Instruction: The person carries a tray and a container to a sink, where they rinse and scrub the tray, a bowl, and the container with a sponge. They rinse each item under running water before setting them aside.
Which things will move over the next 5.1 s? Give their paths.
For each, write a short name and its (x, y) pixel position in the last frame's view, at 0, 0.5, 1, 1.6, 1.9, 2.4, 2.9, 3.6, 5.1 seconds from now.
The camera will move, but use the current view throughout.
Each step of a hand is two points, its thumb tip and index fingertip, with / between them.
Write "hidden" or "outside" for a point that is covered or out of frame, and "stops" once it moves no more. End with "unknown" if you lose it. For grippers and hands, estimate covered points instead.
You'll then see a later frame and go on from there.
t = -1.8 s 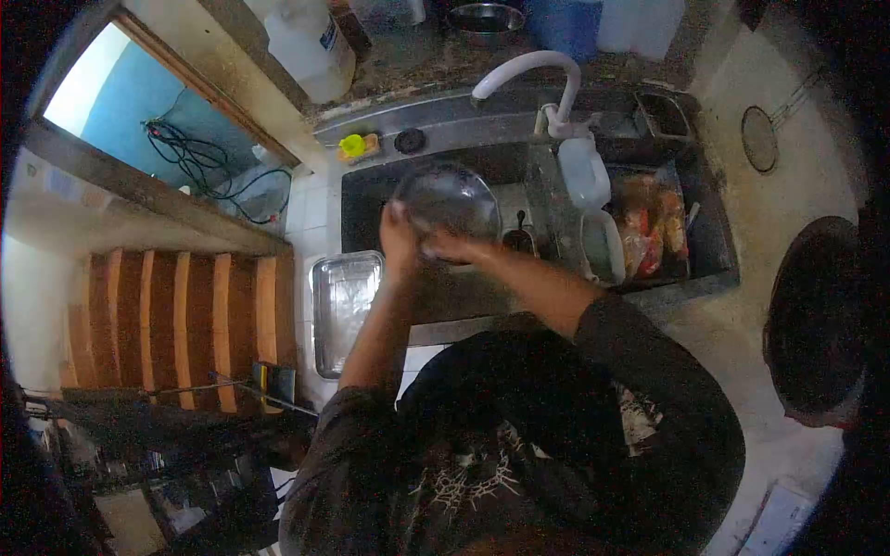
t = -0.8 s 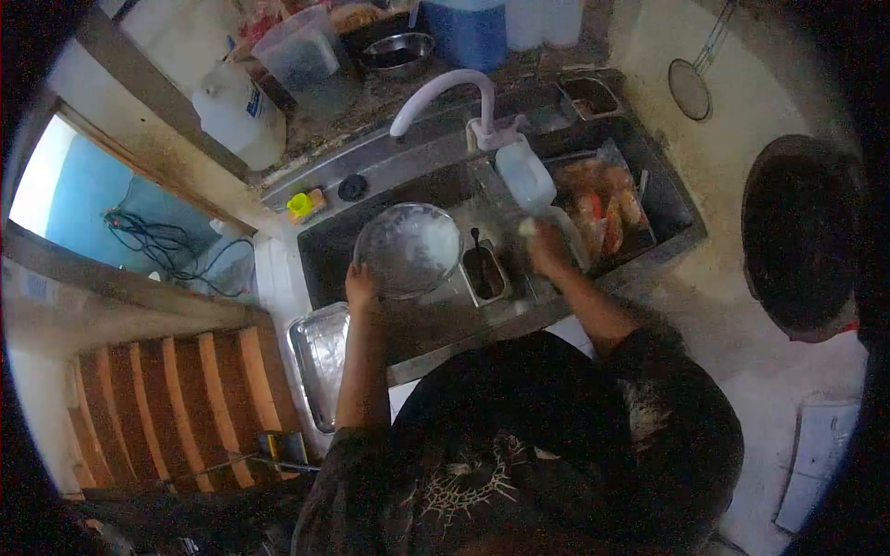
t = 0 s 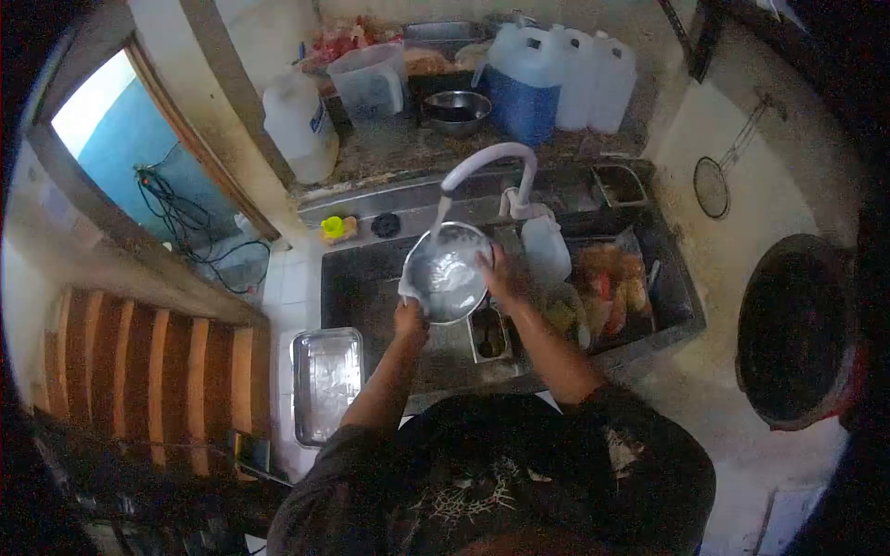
round steel bowl: (449, 272) (423, 272) (452, 288) (453, 273) (446, 267) (413, 249) (438, 292) (456, 283) (445, 271)
left hand: (416, 293)/(419, 295) (390, 255)/(406, 255) (407, 263)/(425, 265) (451, 238)/(442, 241) (404, 231)/(414, 246) (375, 265)/(401, 254) (404, 257)/(415, 262) (412, 266)/(416, 273) (398, 270)/(413, 265)
right hand: (480, 253)/(487, 238) (455, 282)/(439, 261) (428, 268)/(426, 252) (461, 243)/(464, 243) (441, 236)/(435, 228) (442, 209)/(441, 219) (482, 293)/(458, 298) (499, 286)/(493, 289) (495, 269)/(479, 250)

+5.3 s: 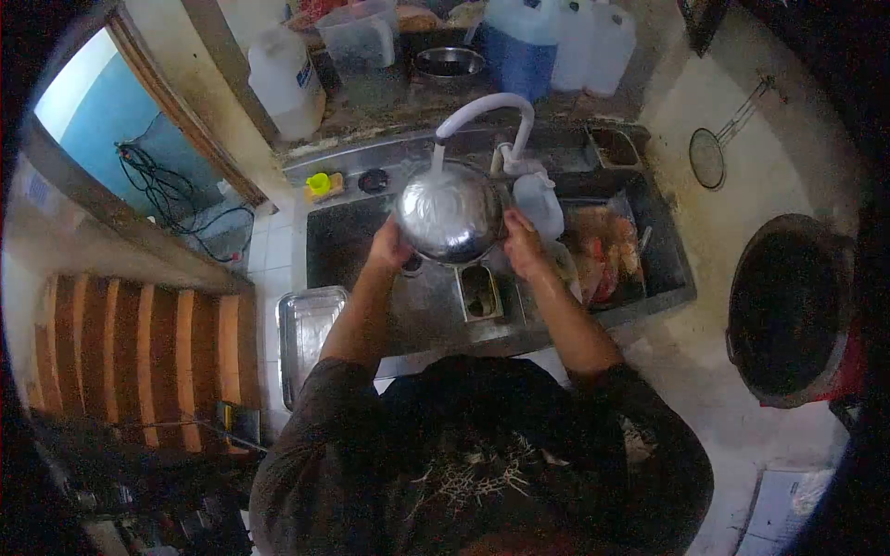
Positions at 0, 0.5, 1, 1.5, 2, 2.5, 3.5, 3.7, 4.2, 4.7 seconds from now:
round steel bowl: (451, 213) (413, 224) (389, 201) (280, 285) (306, 349) stops
yellow-green sponge: (551, 276) (551, 276) (551, 276) (551, 276) (551, 276) (551, 276) (551, 276) (541, 275) (509, 272) (466, 269)
black spoon: (478, 288) (478, 288) (478, 288) (478, 288) (478, 288) (447, 228) (507, 222) (523, 209) (506, 211) (485, 251)
left hand: (402, 209)/(416, 206) (360, 187)/(385, 192) (369, 207)/(386, 169) (262, 324)/(243, 311) (297, 385)/(276, 388) (294, 380)/(270, 387) (440, 257)/(439, 253) (442, 243)/(444, 248) (438, 254)/(444, 257) (445, 294)/(444, 292)
right hand: (504, 219)/(510, 205) (469, 251)/(459, 246) (454, 261)/(456, 235) (456, 288)/(455, 271) (473, 292)/(479, 282) (465, 266)/(460, 261) (484, 283)/(479, 281) (547, 264)/(547, 258) (538, 267)/(541, 262) (460, 270)/(460, 261)

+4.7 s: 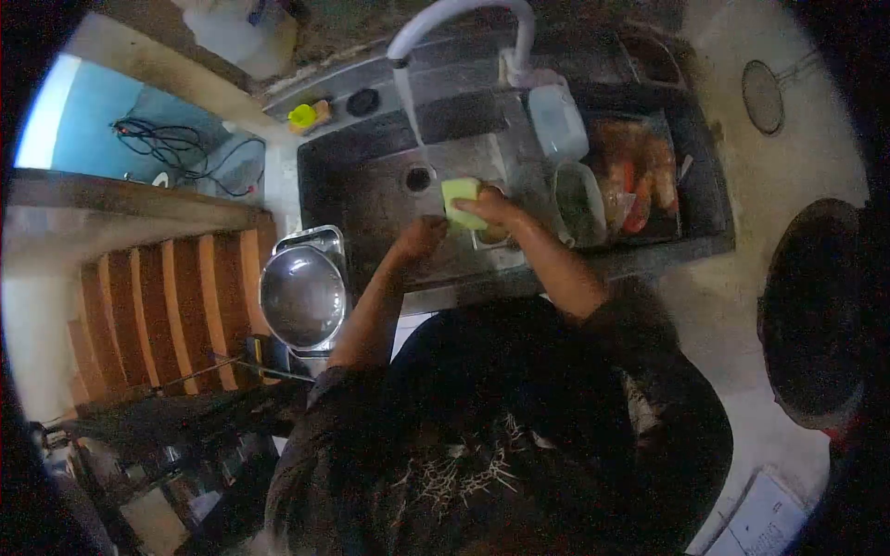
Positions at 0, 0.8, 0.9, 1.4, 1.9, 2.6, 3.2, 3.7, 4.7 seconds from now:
yellow-green sponge: (463, 202) (449, 174) (432, 187) (476, 158) (468, 200) hidden hidden (572, 224) (572, 224)
black spoon: (432, 228) (411, 211) (415, 208) (404, 216) (422, 172) (419, 197) (403, 170) (417, 164) (423, 160)
left hand: (443, 229)/(444, 225) (421, 215)/(428, 214) (423, 216)/(429, 212) (426, 204)/(429, 203) (428, 157)/(433, 159) (429, 155)/(437, 161) (416, 145)/(421, 149) (410, 136)/(405, 129) (421, 135)/(420, 129)
right hand: (455, 205)/(457, 192) (433, 177)/(436, 173) (417, 187)/(420, 183) (457, 156)/(455, 157) (472, 217)/(478, 199) (427, 147)/(435, 151) (409, 135)/(401, 121) (427, 171)/(423, 170) (455, 167)/(457, 166)

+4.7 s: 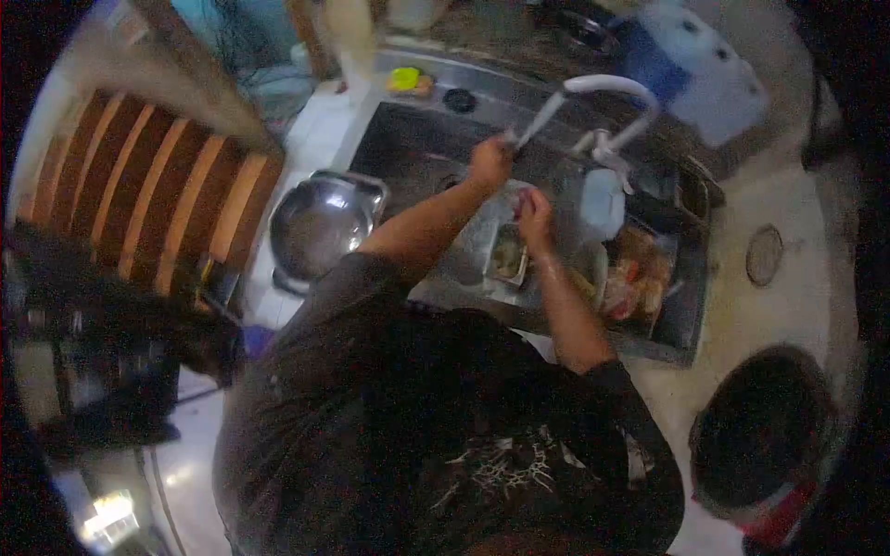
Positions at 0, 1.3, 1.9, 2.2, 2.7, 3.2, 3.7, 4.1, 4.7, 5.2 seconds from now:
round steel bowl: (321, 231) (321, 231) (320, 230) (323, 223) (452, 171) (443, 145) (318, 168) (325, 229) stops
black spoon: (512, 174) (455, 143) (494, 190) (490, 186) (529, 201) (523, 213) (473, 207) (353, 223) (348, 241) (348, 241)
left hand: (513, 154)/(513, 150) (467, 141)/(448, 130) (282, 253)/(268, 259) (280, 242)/(273, 246) (395, 163)/(388, 157) (431, 134)/(431, 131) (275, 195)/(272, 186) (288, 255)/(279, 261) (450, 226)/(443, 203) (496, 272)/(493, 268)
right hand: (523, 195)/(522, 195) (490, 156)/(475, 170) (487, 213)/(484, 218) (484, 211)/(481, 216) (523, 228)/(520, 226) (527, 241)/(522, 234) (484, 234)/(485, 225) (365, 238)/(364, 218) (292, 417)/(252, 412) (597, 275)/(600, 271)

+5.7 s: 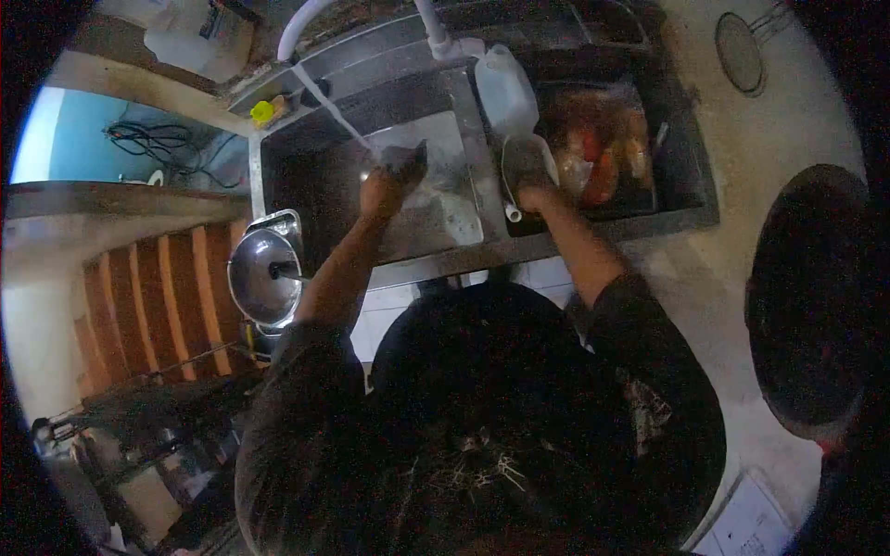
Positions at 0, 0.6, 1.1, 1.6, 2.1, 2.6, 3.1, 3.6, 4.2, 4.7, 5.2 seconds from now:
yellow-green sponge: hidden hidden (526, 168) (530, 183) (529, 183) (530, 179) (389, 196) (430, 133) (350, 141) (400, 161) (379, 167)
small rectangular steel container: (399, 167) (351, 160) (360, 147) (342, 150) (354, 164) (364, 170) (387, 204) (368, 189) (368, 186) (318, 155) (377, 174)
left hand: (399, 182)/(390, 176) (338, 175)/(328, 172) (350, 172)/(352, 173) (346, 180)/(346, 181) (350, 188)/(356, 186) (361, 197)/(361, 196) (377, 236)/(372, 224) (347, 197)/(347, 199) (361, 177)/(355, 177) (337, 169)/(333, 164) (346, 170)/(351, 161)
right hand: (522, 200)/(517, 182) (518, 197)/(520, 176) (516, 181)/(534, 152) (527, 195)/(543, 170) (523, 194)/(539, 171) (526, 184)/(541, 167) (398, 203)/(393, 184) (417, 134)/(419, 129) (355, 153)/(356, 136) (408, 177)/(409, 150) (380, 181)/(390, 160)

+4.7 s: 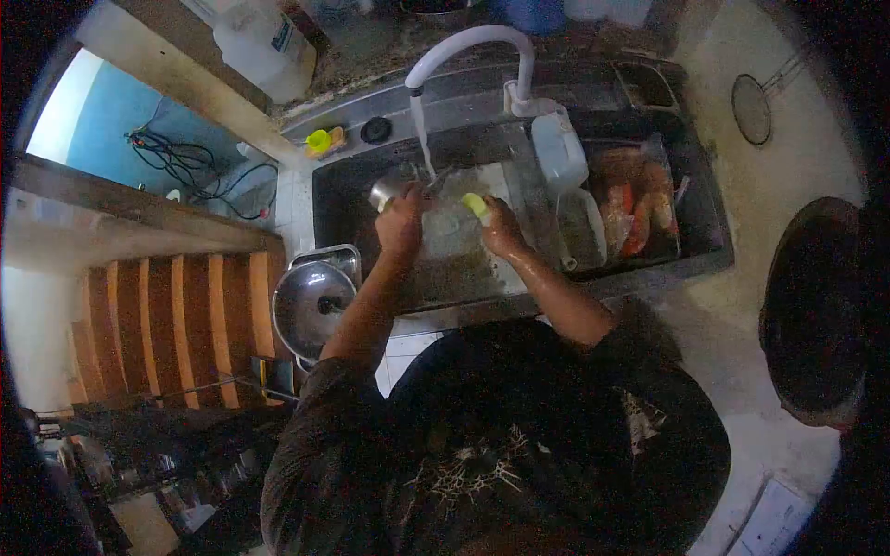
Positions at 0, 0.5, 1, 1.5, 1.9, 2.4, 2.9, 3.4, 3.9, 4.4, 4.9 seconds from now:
yellow-green sponge: (476, 207) (463, 212) (467, 199) (472, 185) (475, 174) (484, 170) (502, 202) (445, 213) (505, 219) (563, 228) (577, 253)
small rectangular steel container: (398, 192) (446, 218) (464, 244) (460, 225) (459, 210) (477, 212) (446, 215) (456, 218) (448, 227) (446, 202) (445, 191)
left hand: (415, 207)/(410, 203) (417, 210)/(421, 202) (438, 244)/(436, 233) (439, 243)/(435, 236) (436, 231)/(440, 225) (454, 234)/(464, 229) (448, 232)/(445, 227) (463, 244)/(457, 234) (439, 224)/(433, 227) (433, 206)/(435, 201) (451, 173)/(462, 166)
right hand: (482, 223)/(484, 197) (463, 224)/(471, 205) (475, 256)/(473, 251) (456, 253)/(457, 246) (472, 195)/(475, 172) (487, 177)/(475, 179) (483, 210)/(494, 198) (429, 221)/(448, 204) (438, 243)/(443, 224) (546, 230)/(553, 217) (461, 180)/(474, 170)

